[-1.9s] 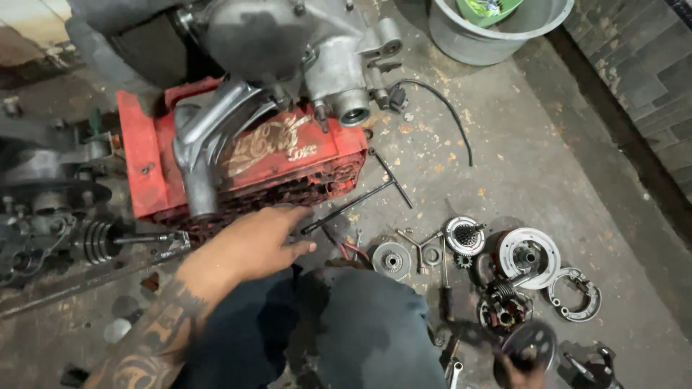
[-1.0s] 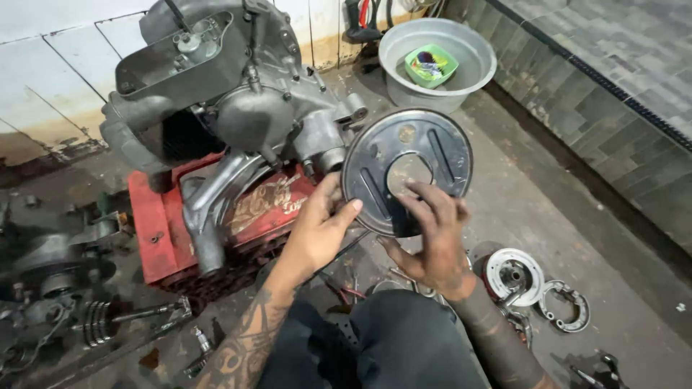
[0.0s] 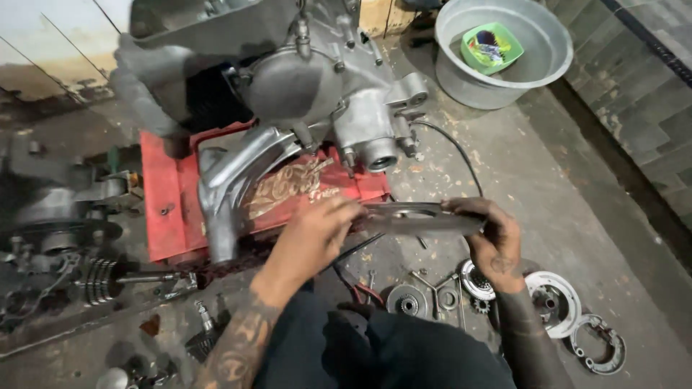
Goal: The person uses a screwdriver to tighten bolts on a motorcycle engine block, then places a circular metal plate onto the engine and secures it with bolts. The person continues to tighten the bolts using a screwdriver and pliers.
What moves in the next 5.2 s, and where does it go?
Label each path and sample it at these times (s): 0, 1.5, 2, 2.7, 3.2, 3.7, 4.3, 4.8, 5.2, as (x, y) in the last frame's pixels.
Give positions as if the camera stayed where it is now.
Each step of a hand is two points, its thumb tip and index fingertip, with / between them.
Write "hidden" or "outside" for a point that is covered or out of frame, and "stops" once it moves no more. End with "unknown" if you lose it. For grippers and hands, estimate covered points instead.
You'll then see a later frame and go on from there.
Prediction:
black circular metal plate: (419, 218) (390, 177) (385, 172) (391, 169) (388, 172) (382, 177) (385, 178) (392, 178) (393, 174)
left hand: (349, 225)/(366, 211) (337, 209)/(348, 189) (330, 199)/(337, 180) (340, 204)/(349, 180) (339, 199)/(345, 177) (338, 207)/(348, 189) (340, 205)/(343, 188) (335, 200)/(342, 182) (340, 195)/(344, 163)
right hand: (454, 225)/(454, 212) (421, 187)/(432, 181) (422, 187)/(432, 165) (427, 176)/(434, 158) (430, 180)/(434, 163) (429, 187)/(431, 184) (426, 182)/(432, 170) (435, 182)/(442, 159) (429, 172)/(437, 146)

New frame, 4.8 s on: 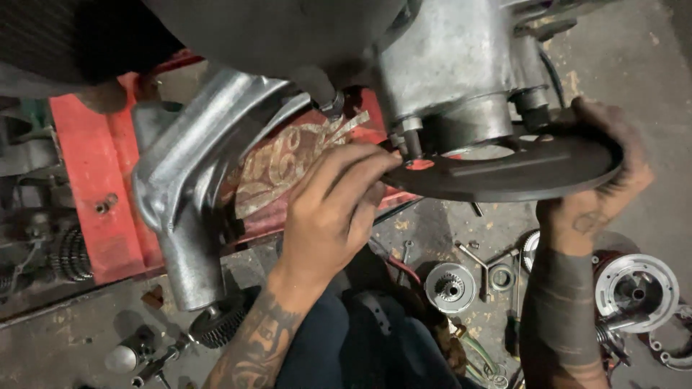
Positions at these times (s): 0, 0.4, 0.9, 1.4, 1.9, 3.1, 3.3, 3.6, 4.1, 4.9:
black circular metal plate: (500, 162) (493, 142) (527, 104) (491, 141) (492, 140) (508, 113) (516, 110) (509, 113) (509, 115) (524, 115)
left hand: (376, 187)/(393, 158) (382, 169)/(401, 120) (400, 139)/(420, 85) (243, 118)/(173, 47) (346, 168)/(319, 92) (400, 146)/(392, 99) (403, 141)/(398, 91) (397, 142)/(392, 94) (395, 135)/(397, 96) (400, 188)/(377, 125)
right hand: (562, 155)/(595, 111) (556, 132)/(600, 83) (568, 120)/(605, 59) (546, 151)/(568, 107) (554, 151)/(570, 87) (590, 122)/(634, 68) (593, 117)/(628, 72) (584, 121)/(631, 65) (575, 131)/(629, 80) (600, 135)/(651, 87)

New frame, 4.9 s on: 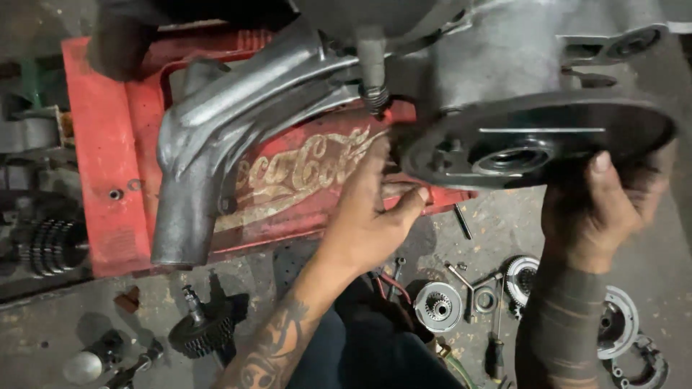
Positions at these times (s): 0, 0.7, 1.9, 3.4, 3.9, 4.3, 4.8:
black circular metal plate: (532, 140) (619, 247) (567, 239) (517, 238) (531, 240) (538, 242) (542, 237)
left hand: (420, 197)/(400, 136) (417, 183)/(442, 176) (465, 228)/(432, 164) (441, 238)/(439, 177) (472, 281)/(478, 258) (474, 279)/(464, 267) (481, 281)/(477, 254)
right hand: (600, 164)/(647, 125) outside (600, 246)/(596, 219) (549, 250)/(546, 237) (553, 249)/(551, 235) (563, 249)/(559, 231) (560, 244)/(555, 236)

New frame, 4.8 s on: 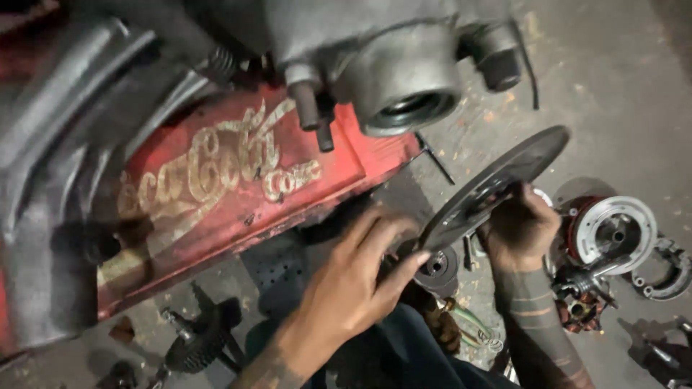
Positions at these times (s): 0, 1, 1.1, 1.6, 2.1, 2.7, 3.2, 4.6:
black circular metal plate: (492, 191) (497, 200) (498, 202) (500, 205) (490, 213) (474, 151) (450, 94) (417, 36)
left hand: (420, 257)/(412, 229) (381, 188)/(312, 122) (379, 189)/(310, 126) (362, 213)/(328, 148) (362, 234)/(333, 173) (349, 217)/(337, 193) (315, 162)/(300, 134) (302, 130)/(299, 120)
right hand: (523, 192)/(516, 185) (520, 203)/(510, 190) (518, 205)/(510, 190) (518, 213)/(509, 196) (519, 210)/(509, 194) (544, 160)/(550, 126) (522, 124)/(547, 78) (532, 44)/(536, 30)

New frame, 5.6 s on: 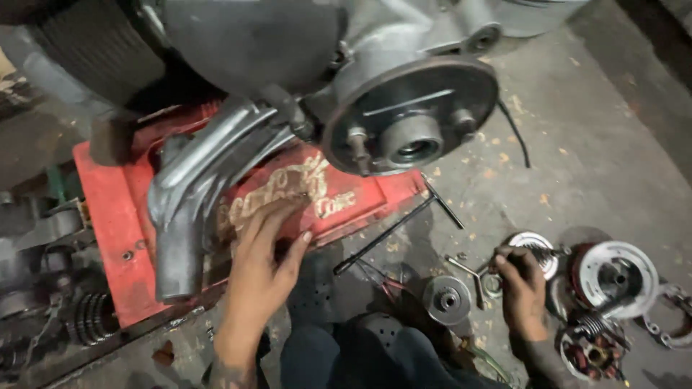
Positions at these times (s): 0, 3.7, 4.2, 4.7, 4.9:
left hand: (308, 237)/(302, 204) (280, 324)/(293, 281) unknown
right hand: (500, 264)/(501, 252) (612, 387)/(605, 367) unknown

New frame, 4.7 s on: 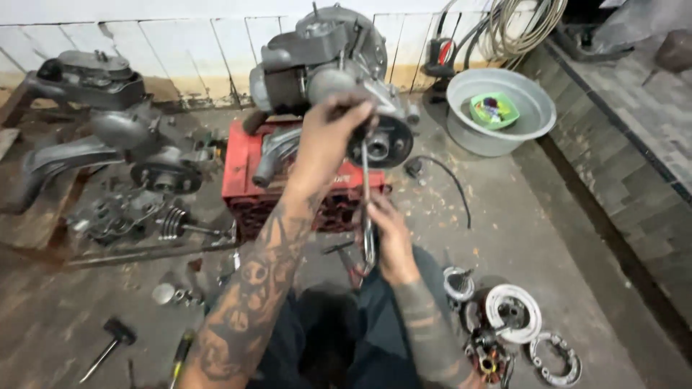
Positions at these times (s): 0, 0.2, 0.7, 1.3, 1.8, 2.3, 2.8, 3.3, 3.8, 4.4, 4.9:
long black-handled screwdriver: (367, 205) (370, 198) (388, 189) (404, 191) (402, 197) (393, 180) (402, 161) (401, 157) (400, 162) (401, 171) (397, 173)
left hand: (365, 108)/(362, 98) (344, 136)/(342, 129) (384, 142)/(385, 141) (403, 148)/(406, 144) (400, 153)/(399, 152) (390, 152)/(391, 150) (398, 155)/(398, 142) (399, 153)/(398, 138) (396, 148)/(395, 142) (387, 142)/(397, 140) (385, 144)/(396, 139)
right hand: (372, 205)/(367, 194) (369, 214)/(373, 180) (388, 206)/(395, 183) (405, 203)/(411, 182) (403, 199)/(408, 180) (388, 189)/(396, 172) (394, 172)/(398, 165) (395, 165)/(399, 157) (398, 168)/(399, 159) (399, 167)/(400, 161) (390, 166)/(398, 169)

